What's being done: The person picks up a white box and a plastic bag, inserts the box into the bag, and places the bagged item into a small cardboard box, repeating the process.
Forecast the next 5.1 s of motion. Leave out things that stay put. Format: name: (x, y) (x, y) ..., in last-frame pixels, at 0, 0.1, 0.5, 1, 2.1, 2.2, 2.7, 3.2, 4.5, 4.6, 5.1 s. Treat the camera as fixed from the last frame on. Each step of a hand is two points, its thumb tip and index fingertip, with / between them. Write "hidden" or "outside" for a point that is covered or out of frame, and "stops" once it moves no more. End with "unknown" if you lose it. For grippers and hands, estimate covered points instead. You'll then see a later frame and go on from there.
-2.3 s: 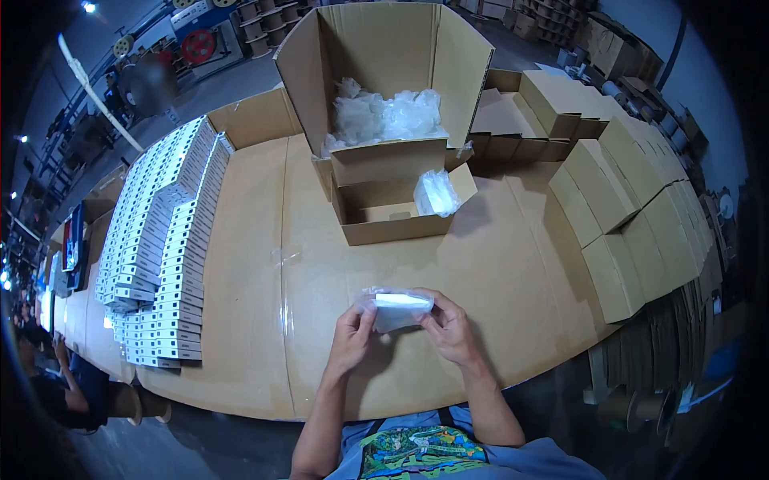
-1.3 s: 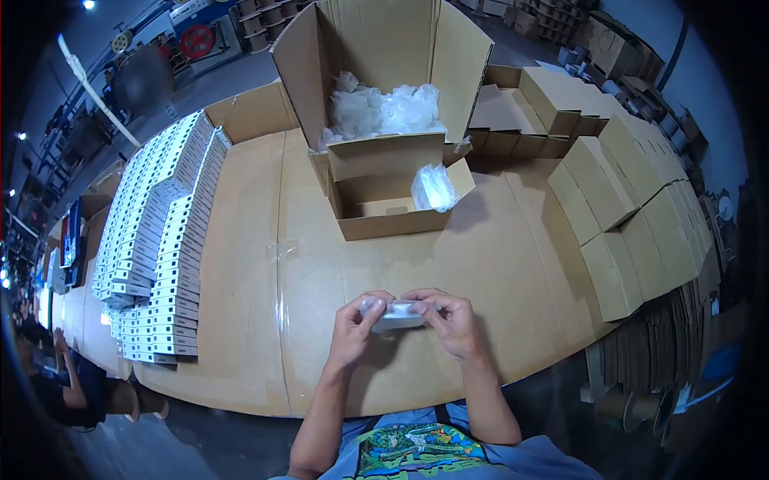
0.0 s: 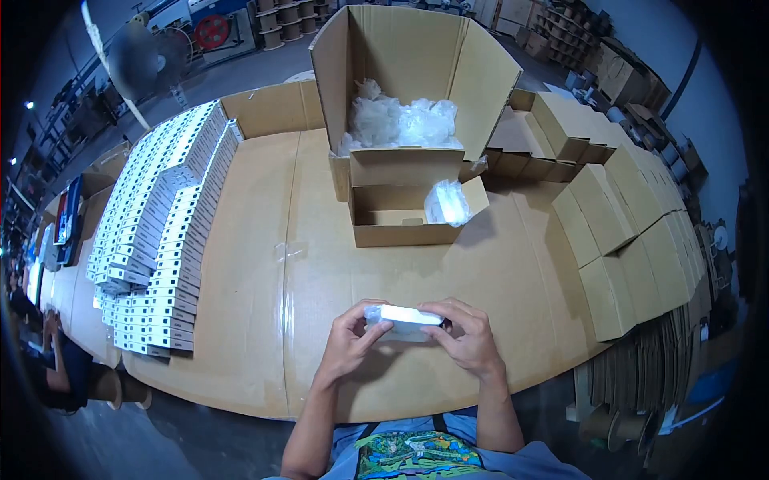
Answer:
white box in clear plastic bag: (405, 320) (403, 319) (450, 228) (435, 197) (435, 203) stops
small white box: hidden hidden hidden hidden (176, 180) (178, 186) (383, 264) (454, 275) (450, 262) (449, 270) (423, 308)
clear plastic bag: hidden hidden hidden hidden hidden hidden hidden hidden (416, 302) (411, 314) (386, 313)
left hand: (390, 326)/(391, 310) (386, 323)/(388, 309) (317, 295)/(322, 286) (199, 201)/(191, 186) (174, 193)/(169, 180) (181, 204)/(173, 192) (384, 302)/(377, 286) (406, 134)/(417, 124) (388, 279)/(386, 278) (378, 293)/(378, 293) (347, 292)/(350, 300)
right hand: (425, 329)/(421, 311) (425, 326)/(423, 311) (462, 258)/(475, 245) (445, 214)/(451, 198) (432, 231)/(444, 203) (425, 234)/(446, 200) (389, 270)/(407, 234) (455, 299)/(448, 285) (446, 276)/(441, 271) (452, 282)/(447, 280) (411, 324)/(416, 324)

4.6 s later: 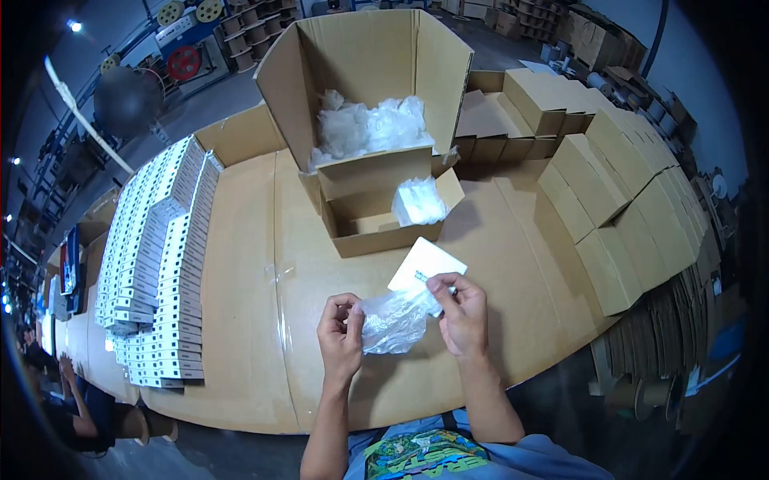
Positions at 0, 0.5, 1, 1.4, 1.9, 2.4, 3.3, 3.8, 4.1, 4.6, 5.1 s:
small white box: (427, 271) (409, 311) (411, 317) (419, 318) (450, 287) (412, 291) (382, 320) (386, 331) (385, 323) (391, 326) (393, 324)
clear plastic bag: (394, 320) (373, 321) (388, 325) (379, 326) (393, 330) (390, 331) (381, 337) (386, 329) (386, 319) (391, 323) (393, 321)
left hand: (359, 304)/(360, 303) (331, 306)/(336, 313) (381, 315)/(375, 316) (326, 295)/(312, 276) (397, 342)/(373, 314) (398, 340)/(376, 315) (351, 317)/(367, 309) (344, 319)/(357, 296) (340, 320)/(359, 297) (373, 324)/(378, 314) (357, 315)/(371, 316)
right hand: (430, 284)/(426, 281) (398, 329)/(404, 328) (400, 340)/(409, 333) (408, 338)/(415, 336) (462, 297)/(463, 271) (425, 295)/(447, 273) (411, 316)/(417, 293) (416, 324)/(419, 317) (406, 332)/(415, 298) (411, 323)/(410, 316) (407, 337)/(402, 324)

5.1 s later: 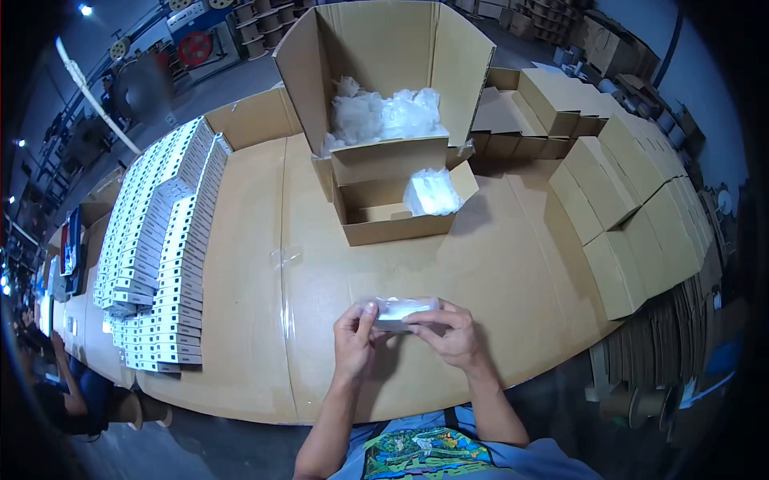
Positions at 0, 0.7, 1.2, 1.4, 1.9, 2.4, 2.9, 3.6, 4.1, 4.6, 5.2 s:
small white box: (401, 314) (406, 322) (398, 321) (399, 270) (416, 187) (415, 194) stops
clear plastic bag: (401, 312) (404, 320) (398, 323) (396, 269) (416, 185) (415, 193) stops
small white box: hidden hidden hidden hidden hidden hidden (171, 190) (335, 287) (428, 281) (455, 266) (451, 68)
clear plastic bag: hidden hidden hidden hidden hidden hidden hidden hidden hidden (370, 95) (379, 73)
left hand: (366, 304)/(379, 305) (404, 340)/(391, 293) (392, 329)/(393, 314) (356, 305)/(356, 281) (213, 209)/(207, 192) (182, 191)/(169, 173) (169, 197)/(164, 182) (340, 321)/(324, 315) (378, 191)/(366, 188) (362, 84)/(354, 81) (357, 50)/(349, 51)
right hand: (416, 329)/(412, 315) (420, 335)/(417, 313) (422, 331)/(414, 315) (426, 282)/(429, 264) (422, 205)/(432, 200) (417, 208)/(424, 206) (417, 225)/(423, 205) (353, 305)/(367, 266) (433, 293)/(424, 290) (457, 286)/(451, 276) (432, 93)/(437, 76)

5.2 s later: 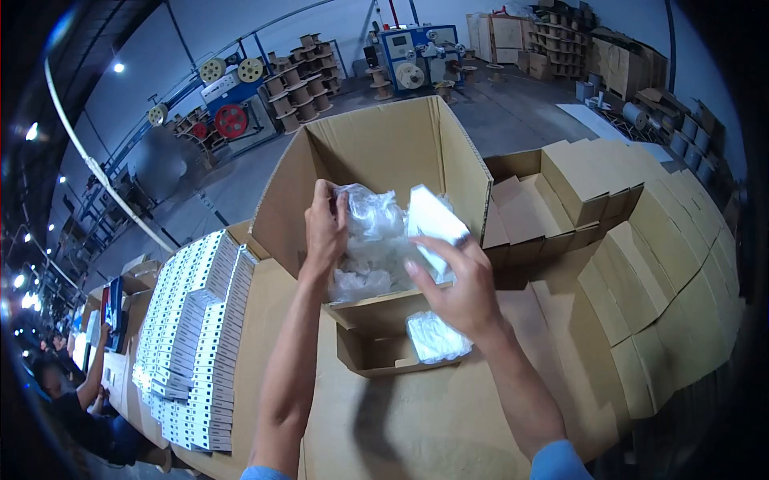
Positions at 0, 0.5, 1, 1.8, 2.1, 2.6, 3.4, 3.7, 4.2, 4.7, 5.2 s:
small white box: (435, 228) (391, 230) (413, 204) (388, 237) (392, 349) (427, 439) (430, 450) (434, 449) (465, 430) (410, 437) (399, 448)
clear plastic bag: (370, 216) (365, 224) (387, 198) (328, 258) (331, 357) (393, 449) (396, 468) (398, 453) (402, 458) (401, 462) (396, 462)
left hand: (344, 192)/(336, 194) (339, 183)/(341, 196) (369, 220)/(360, 212) (305, 266)/(303, 267) (279, 335)/(274, 330) (387, 455)/(388, 452) (395, 458)/(385, 452) (366, 449)/(349, 417) (403, 470)/(389, 447) stops
right hand: (412, 268)/(418, 242) (365, 245)/(371, 236) (399, 204)/(404, 212) (350, 281)/(373, 252) (371, 375)/(380, 371) (416, 457)/(414, 457) (414, 469)/(424, 463) (416, 471)/(426, 463) (473, 445)/(488, 417) (420, 448)/(445, 437) (417, 454)/(437, 443)

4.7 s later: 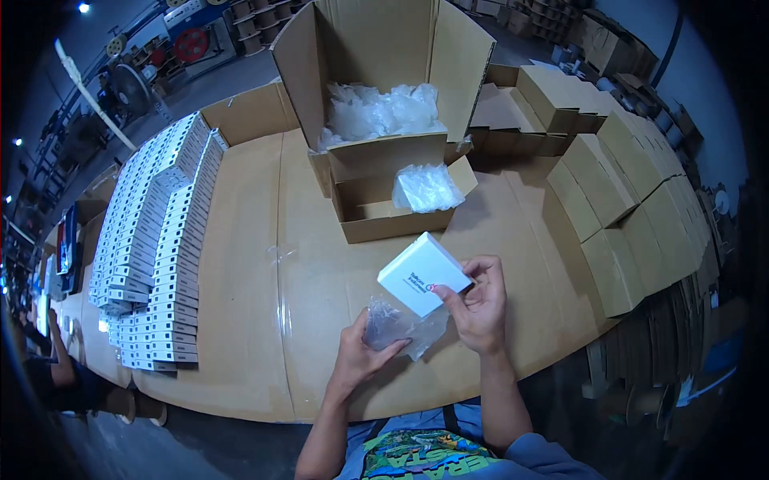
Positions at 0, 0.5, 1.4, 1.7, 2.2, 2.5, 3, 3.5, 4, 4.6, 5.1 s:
small white box: (424, 275) (415, 287) (384, 299) (390, 298) (394, 315) (398, 311) (393, 315) (396, 321) (398, 317) (385, 179) (399, 191)
clear plastic bag: (405, 326) (399, 327) (385, 327) (388, 323) (396, 312) (401, 307) (394, 310) (400, 316) (398, 319) (385, 178) (399, 189)
left hand: (408, 340)/(392, 312) (402, 337)/(389, 312) (359, 307)/(374, 299) (355, 306)/(372, 295) (351, 306)/(368, 283) (380, 313)/(382, 294) (364, 306)/(376, 305) (361, 304)/(372, 291) (387, 324)/(388, 310) (252, 270)/(253, 259) (198, 203)/(194, 196)
right hand: (437, 288)/(463, 270) (437, 292)/(457, 276) (428, 294)/(432, 278) (419, 303)/(422, 301) (418, 317)/(420, 291) (415, 316)/(413, 297) (444, 302)/(444, 296) (412, 333)/(404, 309) (422, 326)/(411, 305) (403, 203)/(412, 199) (399, 210)/(404, 195)

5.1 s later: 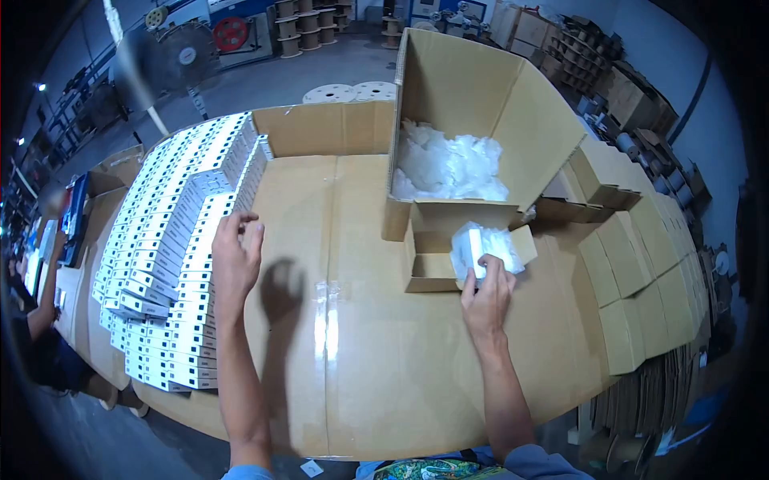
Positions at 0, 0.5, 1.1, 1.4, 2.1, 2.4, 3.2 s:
small white box: hidden hidden (220, 199) (345, 289) (520, 306) (528, 301) (506, 294)
clear plastic bag: hidden hidden hidden hidden hidden (443, 154) (485, 308)
left hand: (257, 228)/(252, 218) (204, 178)/(206, 164) (222, 222)/(213, 208) (347, 322)/(339, 315) (427, 172)/(414, 164) (440, 150)/(433, 149) (473, 255)/(463, 246)
right hand: (472, 273)/(482, 262) (467, 269)/(472, 266) (466, 291)/(485, 258) (417, 339)/(431, 300) (513, 334)/(512, 314) (523, 327)/(521, 309) (502, 321)/(499, 318)

